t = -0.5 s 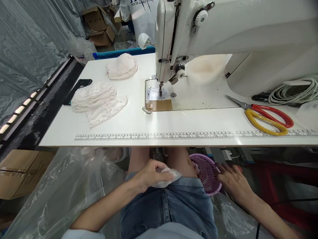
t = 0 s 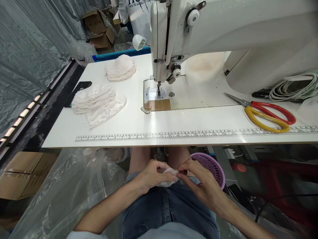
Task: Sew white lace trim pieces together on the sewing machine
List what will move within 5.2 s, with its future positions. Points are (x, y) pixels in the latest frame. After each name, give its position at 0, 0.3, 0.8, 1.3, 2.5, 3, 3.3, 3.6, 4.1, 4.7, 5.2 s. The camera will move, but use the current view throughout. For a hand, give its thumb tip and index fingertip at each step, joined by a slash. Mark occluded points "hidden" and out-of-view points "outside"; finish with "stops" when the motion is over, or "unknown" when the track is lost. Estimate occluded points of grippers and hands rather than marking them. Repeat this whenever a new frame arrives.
left hand: (181, 179)/(176, 176) (180, 179)/(177, 176) (180, 181)/(177, 178) (179, 182)/(178, 177) (177, 181)/(174, 181) (171, 188)/(167, 182) (168, 182)/(168, 180) (172, 180)/(169, 180) (172, 183)/(169, 183) (170, 179)/(166, 180) (167, 184)/(164, 181)
right hand: (181, 173)/(178, 173) (182, 174)/(178, 178) (179, 175)/(178, 178) (179, 176)/(178, 179) (174, 176)/(177, 179) (172, 174)/(177, 180) (171, 173)/(176, 180) (170, 172)/(175, 179) (170, 178)/(173, 183) (171, 169)/(174, 180) (167, 172)/(173, 180)

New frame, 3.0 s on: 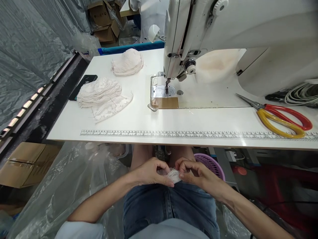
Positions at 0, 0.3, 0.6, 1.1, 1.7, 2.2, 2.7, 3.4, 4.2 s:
white lace piece: (173, 177) (173, 175) (171, 176) (172, 181) (175, 179) (173, 180) (173, 177) (157, 155) (157, 120)
left hand: (177, 188)/(171, 181) (174, 182)/(173, 179) (178, 179)/(174, 179) (177, 183)/(174, 182) (176, 178)/(171, 178) (173, 183)/(169, 180) (166, 182)/(163, 178) (165, 136)/(156, 140) (162, 102)/(160, 98)
right hand: (179, 174)/(183, 180) (178, 173)/(182, 180) (176, 172)/(181, 179) (176, 177)/(179, 183) (177, 169)/(179, 179) (173, 172)/(178, 179) (175, 169)/(180, 176) (168, 132)/(179, 142) (177, 100)/(167, 100)

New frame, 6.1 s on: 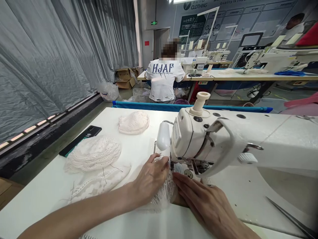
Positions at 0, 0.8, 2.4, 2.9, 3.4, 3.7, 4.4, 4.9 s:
white lace piece: (161, 191) (154, 174) hidden hidden hidden hidden hidden hidden
white lace piece: (99, 183) (99, 183) (106, 177) outside outside outside outside outside

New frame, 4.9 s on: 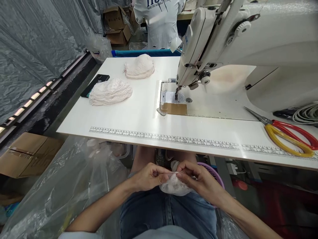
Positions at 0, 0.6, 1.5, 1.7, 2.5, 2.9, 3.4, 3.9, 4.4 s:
white lace piece: (175, 184) (168, 183) (167, 187) (168, 186) (170, 188) (167, 188) (170, 188) (168, 187) (167, 191)
left hand: (172, 178)/(178, 176) (168, 188)/(172, 184) (164, 186)/(167, 188) (165, 191)/(169, 186) (167, 195)/(169, 187) (167, 193)/(168, 190) (168, 191)/(168, 189) (168, 192)/(167, 190) (166, 193)/(166, 192)
right hand: (177, 172)/(178, 177) (175, 181)/(176, 184) (175, 184)/(179, 188) (173, 185)/(178, 188) (169, 186)/(170, 189) (170, 191)/(171, 189) (173, 191)/(173, 188) (169, 189)/(171, 192) (170, 194)/(171, 196)

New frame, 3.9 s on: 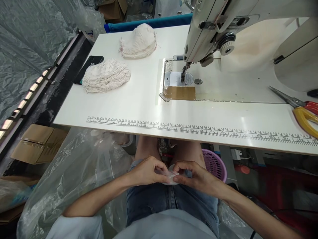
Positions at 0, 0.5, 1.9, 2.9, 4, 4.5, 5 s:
left hand: (172, 181)/(171, 179) (170, 182)/(170, 180) (161, 180)/(170, 172) (166, 186)/(169, 180) (169, 184)/(167, 182) (169, 186)/(167, 184) (174, 186)/(171, 183)
right hand: (173, 178)/(175, 181) (174, 183)/(175, 184) (183, 177)/(185, 180) (174, 180)/(176, 183) (173, 184)/(174, 184) (171, 183)/(173, 187) (168, 181)/(173, 187)

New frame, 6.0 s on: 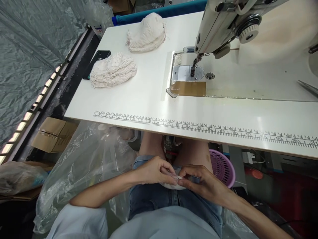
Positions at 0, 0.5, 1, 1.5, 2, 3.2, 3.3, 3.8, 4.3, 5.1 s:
white lace piece: (175, 180) (181, 180) (198, 189) (183, 169) (180, 172) (176, 176) (176, 176) (176, 176) (178, 174) (174, 174)
scissors with red and yellow handles: (310, 89) (310, 89) (310, 89) (283, 139) (261, 182) (216, 194) (215, 193) (213, 190) (214, 189) hidden
left hand: (181, 186)/(179, 179) (189, 185)/(178, 181) (212, 189)/(201, 182) (188, 172)/(186, 167) (184, 176)/(184, 170) (180, 178)/(180, 173) (180, 178)/(180, 173) (181, 176)/(180, 172) (184, 174)/(182, 170) (180, 175)/(180, 171)
right hand: (178, 181)/(178, 185) (183, 181)/(185, 184) (213, 190)/(211, 190) unknown

